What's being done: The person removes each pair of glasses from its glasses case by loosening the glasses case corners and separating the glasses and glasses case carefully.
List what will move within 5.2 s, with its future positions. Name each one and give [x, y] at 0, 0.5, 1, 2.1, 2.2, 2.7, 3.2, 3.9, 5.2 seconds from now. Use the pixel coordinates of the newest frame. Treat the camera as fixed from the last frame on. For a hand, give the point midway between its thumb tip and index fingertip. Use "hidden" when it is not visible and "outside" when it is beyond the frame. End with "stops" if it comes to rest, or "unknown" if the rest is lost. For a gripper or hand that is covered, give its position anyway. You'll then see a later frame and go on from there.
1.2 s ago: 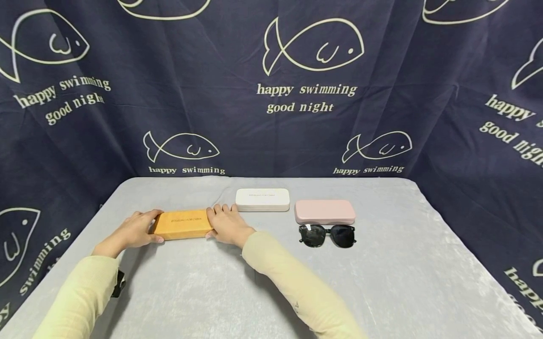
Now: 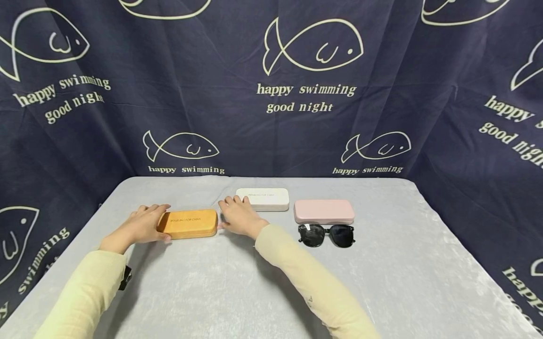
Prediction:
white glasses case: [262, 199] [262, 199] [262, 199] [262, 199] [262, 199] [260, 198] [261, 199] [262, 199] [261, 219]
left hand: [174, 224] [199, 215] [221, 210] [241, 199] [241, 200] [245, 201] [246, 200] [247, 199] [243, 219]
right hand: [223, 216] [248, 204] [274, 198] [287, 198] [286, 199] [284, 200] [283, 200] [285, 200] [284, 219]

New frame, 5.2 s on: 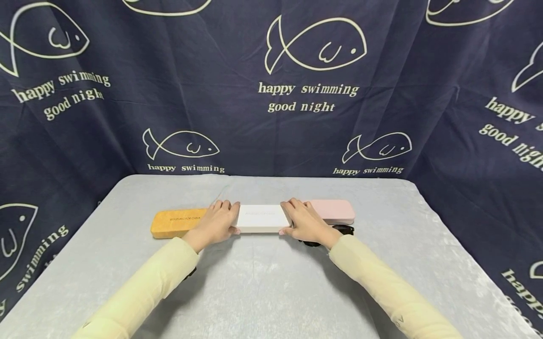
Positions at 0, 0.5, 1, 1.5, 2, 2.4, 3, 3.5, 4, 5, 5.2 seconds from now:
white glasses case: [261, 218] [260, 227] stops
left hand: [244, 218] [243, 228] stops
right hand: [285, 219] [284, 227] [284, 232] stops

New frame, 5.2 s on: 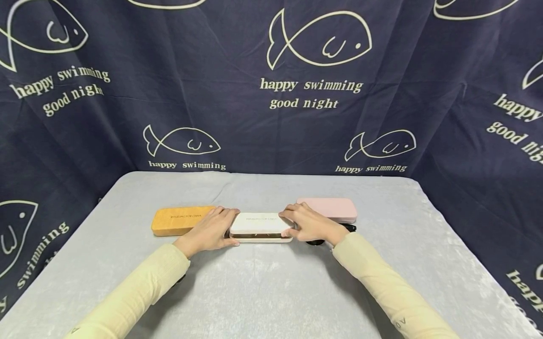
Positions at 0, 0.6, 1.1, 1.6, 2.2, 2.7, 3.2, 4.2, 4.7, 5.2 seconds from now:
right hand: [285, 226] [285, 223] [284, 221] [284, 219] [284, 216] [289, 212] [286, 206] [288, 199] [284, 208] [281, 217]

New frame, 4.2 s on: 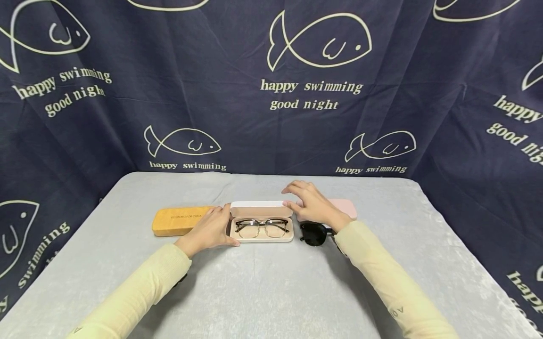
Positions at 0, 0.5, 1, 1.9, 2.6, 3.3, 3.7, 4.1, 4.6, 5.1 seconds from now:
right hand: [288, 199] [284, 208] [281, 217] [273, 228] stops

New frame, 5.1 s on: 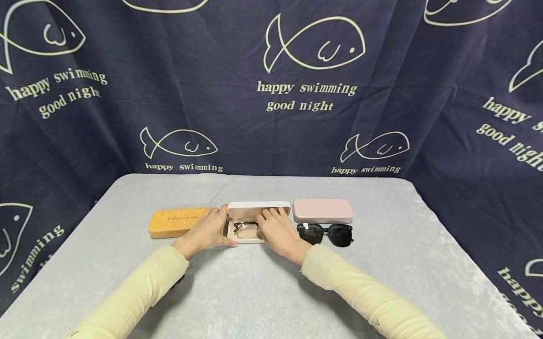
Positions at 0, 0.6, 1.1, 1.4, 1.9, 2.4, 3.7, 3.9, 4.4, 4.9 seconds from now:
clear-lens eyeglasses: [259, 228] [261, 227] [269, 228] [278, 229] [292, 233] [308, 238] [329, 252] stops
right hand: [266, 228] [268, 227] [275, 227] [286, 227] [300, 232] [316, 236] [337, 248] [337, 247] [337, 250] [325, 239]

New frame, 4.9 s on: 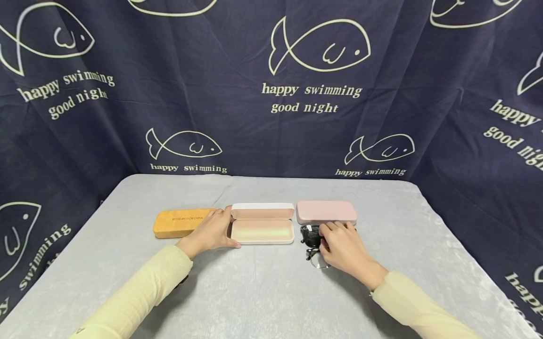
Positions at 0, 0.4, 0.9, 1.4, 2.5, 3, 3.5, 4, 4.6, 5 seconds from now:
right hand: [329, 241] [316, 230] [303, 215] [296, 204] [284, 204] [282, 205] [283, 208] [282, 210] [283, 217] [284, 224]

